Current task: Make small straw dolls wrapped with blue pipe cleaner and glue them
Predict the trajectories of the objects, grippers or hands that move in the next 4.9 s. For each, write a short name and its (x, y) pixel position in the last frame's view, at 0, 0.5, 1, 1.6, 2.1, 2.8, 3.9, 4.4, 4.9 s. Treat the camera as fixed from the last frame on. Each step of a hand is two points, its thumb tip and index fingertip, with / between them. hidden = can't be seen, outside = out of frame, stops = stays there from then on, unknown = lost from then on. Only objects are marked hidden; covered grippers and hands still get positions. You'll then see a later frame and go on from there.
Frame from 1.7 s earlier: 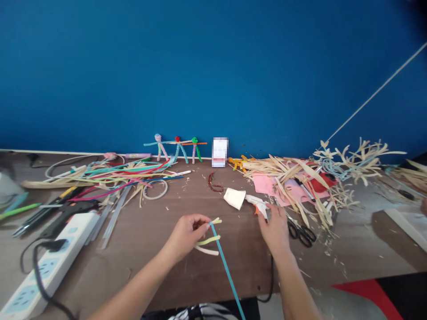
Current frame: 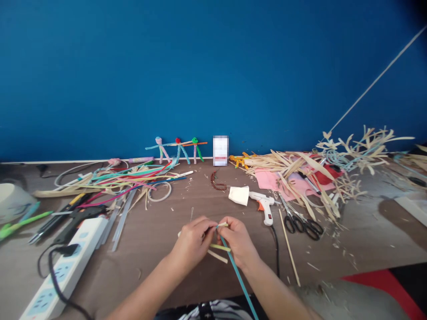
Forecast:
straw doll with blue pipe cleaner: (211, 239) (211, 236) (211, 236) (210, 237) (211, 238) (208, 236) (206, 241) (203, 227) (204, 229)
left hand: (212, 228)/(220, 229) (214, 225)/(219, 225) (214, 226)/(218, 227) (214, 227)/(219, 229) (213, 228)/(218, 231) (211, 226)/(215, 228) (208, 235)/(214, 240) (204, 219)/(206, 221) (204, 224)/(208, 226)
right hand: (217, 229)/(220, 230) (217, 227)/(220, 229) (218, 227)/(219, 230) (218, 229)/(220, 232) (218, 229)/(221, 232) (214, 229)/(215, 230) (219, 227)/(217, 230) (211, 225)/(208, 231) (216, 228)/(214, 231)

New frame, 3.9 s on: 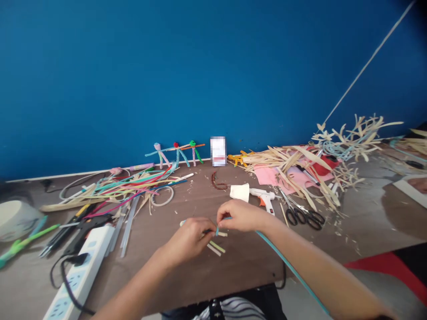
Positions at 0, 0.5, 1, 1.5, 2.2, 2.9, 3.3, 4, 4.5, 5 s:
straw doll with blue pipe cleaner: (211, 239) (206, 226) (208, 228) (207, 233) (211, 234) (205, 236) (206, 237) (212, 233) stops
left hand: (212, 233)/(218, 238) (207, 218)/(209, 221) (207, 223)/(212, 225) (211, 224)/(213, 227) (210, 229)/(216, 232) (215, 219)/(215, 225) (218, 221)/(215, 227) (217, 227)/(220, 231) (214, 221)/(216, 225) (217, 223)/(219, 228)
right hand: (222, 225)/(220, 227) (214, 224)/(212, 230) (219, 226)/(218, 230) (220, 223)/(221, 228) (223, 220)/(221, 223) (224, 219)/(219, 222) (224, 219)/(220, 222) (227, 218)/(224, 221) (223, 232)/(227, 238) (230, 218)/(230, 226)

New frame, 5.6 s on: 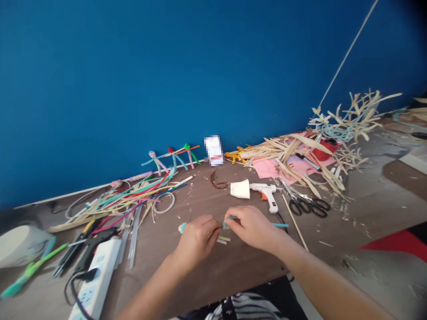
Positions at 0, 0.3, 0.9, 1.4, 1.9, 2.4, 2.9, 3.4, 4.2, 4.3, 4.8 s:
left hand: (218, 228)/(221, 232) (216, 223)/(219, 226) (217, 230)/(221, 231) (215, 225)/(219, 226) (218, 231)/(225, 234) (218, 226)/(222, 227) (220, 230)/(224, 233) (217, 227)/(222, 229) (219, 224)/(223, 226) (221, 227)/(225, 229) (222, 223)/(226, 220)
right hand: (228, 221)/(228, 227) (227, 222)/(231, 232) (228, 227)/(228, 232) (228, 230)/(232, 240) (230, 221)/(232, 230) (229, 233)/(233, 242) (233, 221)/(236, 233) (227, 237)/(232, 242) (228, 232)/(229, 238) (230, 223)/(231, 228) (228, 224)/(232, 233)

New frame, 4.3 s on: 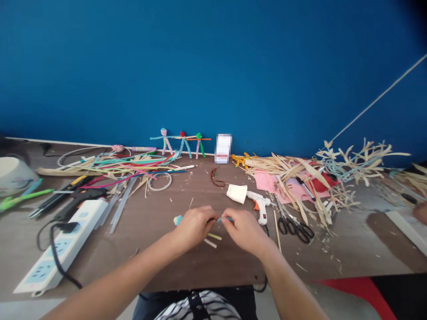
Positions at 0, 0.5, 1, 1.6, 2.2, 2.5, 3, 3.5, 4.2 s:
left hand: (213, 220)/(216, 224) (216, 217)/(219, 216) (216, 216)/(220, 208) (203, 203)/(210, 201) (219, 210)/(217, 222) (218, 213)/(215, 222) (212, 215)/(215, 219) (209, 219)/(210, 224) (206, 214)/(207, 217)
right hand: (224, 220)/(222, 225) (220, 220)/(221, 230) (217, 216)/(218, 220) (222, 209)/(220, 210) (222, 211)/(219, 212) (221, 212)/(215, 211) (221, 222)/(215, 221) (222, 217)/(220, 220) (215, 223)/(215, 227)

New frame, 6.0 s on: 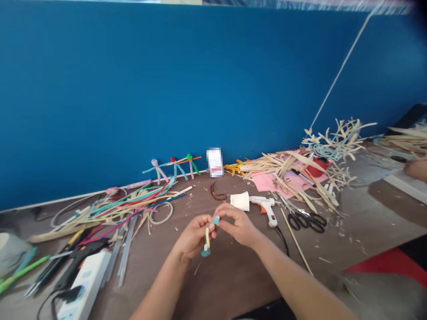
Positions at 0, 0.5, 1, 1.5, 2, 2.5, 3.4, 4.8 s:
straw doll with blue pipe cleaner: (209, 236) (213, 228) (214, 228) (215, 243) (213, 229) (216, 245) (213, 236) (212, 231)
left hand: (216, 224)/(212, 229) (217, 221)/(216, 225) (215, 222)/(216, 225) (222, 237)/(221, 241) (215, 224)/(216, 226) (222, 240)/(222, 244) (220, 228)/(221, 223) (212, 225)/(213, 229)
right hand: (217, 222)/(213, 221) (221, 218)/(220, 222) (224, 228)/(221, 228) (226, 229)/(224, 230) (223, 231)/(220, 232) (227, 231)/(225, 231) (221, 221)/(219, 225) (223, 233)/(218, 231)

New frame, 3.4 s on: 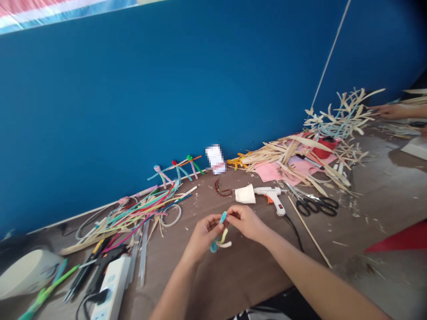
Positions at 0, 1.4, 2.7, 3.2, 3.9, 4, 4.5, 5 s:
left hand: (226, 224)/(227, 219) (218, 222)/(220, 226) (213, 224)/(217, 223) (214, 222)/(217, 220) (218, 228)/(219, 229) (216, 226)/(216, 221) (216, 222)/(218, 219) (221, 224)/(222, 221)
right hand: (227, 217)/(225, 221) (230, 229)/(225, 227) (222, 225)/(223, 230) (223, 228)/(223, 233) (220, 222)/(222, 226) (220, 223)/(221, 228) (225, 225)/(223, 230) (222, 218)/(225, 224)

